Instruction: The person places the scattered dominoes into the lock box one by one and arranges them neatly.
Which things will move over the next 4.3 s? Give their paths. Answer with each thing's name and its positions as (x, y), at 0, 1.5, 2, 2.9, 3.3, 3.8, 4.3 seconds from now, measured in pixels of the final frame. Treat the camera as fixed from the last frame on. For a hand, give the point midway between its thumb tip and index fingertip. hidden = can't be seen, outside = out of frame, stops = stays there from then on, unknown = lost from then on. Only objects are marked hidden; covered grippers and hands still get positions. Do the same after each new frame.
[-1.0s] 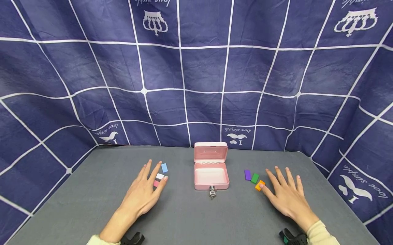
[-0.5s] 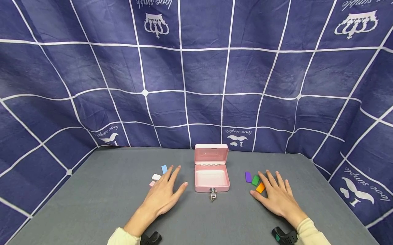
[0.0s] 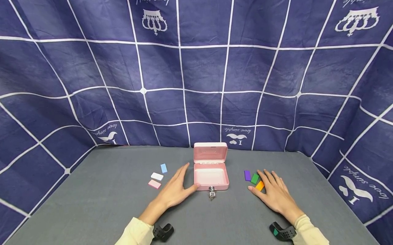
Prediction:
orange domino: (260, 186) (260, 186) (260, 183) (264, 182) (260, 180) (256, 178) (254, 176)
left hand: (191, 176) (198, 177) stops
right hand: (253, 180) (246, 177) (248, 177) (255, 180) (254, 180) (249, 178) (247, 176)

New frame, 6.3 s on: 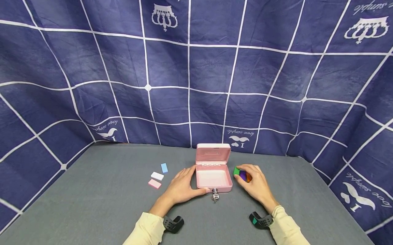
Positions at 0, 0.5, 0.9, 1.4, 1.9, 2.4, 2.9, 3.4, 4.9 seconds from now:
green domino: (236, 171) (234, 168) (227, 166) (221, 166) (212, 167) (207, 169) (202, 168) (201, 172) (200, 178)
right hand: (235, 174) (232, 171) (226, 168) (219, 168) (210, 170) (204, 172) (200, 172) (199, 174) (197, 181)

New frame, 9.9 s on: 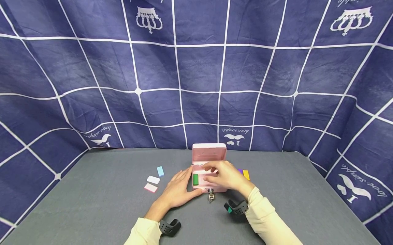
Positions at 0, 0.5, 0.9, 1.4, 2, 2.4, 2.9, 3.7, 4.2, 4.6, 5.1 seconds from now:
right hand: (202, 175) (207, 174) (212, 170) (217, 168) (223, 163) (227, 165) (232, 166) (238, 171) (242, 174) (244, 178) (243, 179)

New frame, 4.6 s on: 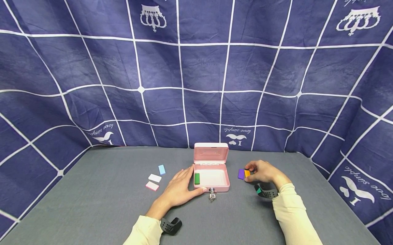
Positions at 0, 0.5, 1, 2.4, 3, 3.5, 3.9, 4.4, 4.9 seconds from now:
orange domino: (247, 174) (247, 174) (247, 174) (246, 169) (244, 168) (242, 167) (241, 167) (240, 166) (237, 166)
right hand: (245, 178) (245, 179) (245, 179) (243, 173) (241, 171) (239, 170) (238, 170) (236, 169) (234, 169)

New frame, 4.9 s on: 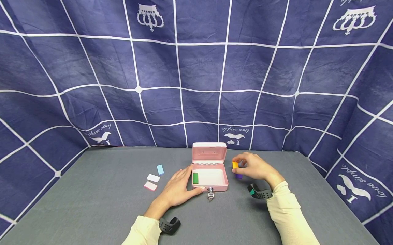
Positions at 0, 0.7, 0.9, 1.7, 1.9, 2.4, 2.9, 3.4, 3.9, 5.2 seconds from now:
orange domino: (235, 165) (228, 165) (226, 166) (220, 168) (218, 169) (215, 169) (213, 170) (210, 172) (206, 173) (204, 178)
right hand: (232, 168) (225, 169) (223, 169) (217, 171) (215, 172) (212, 172) (209, 173) (206, 175) (203, 176) (199, 181)

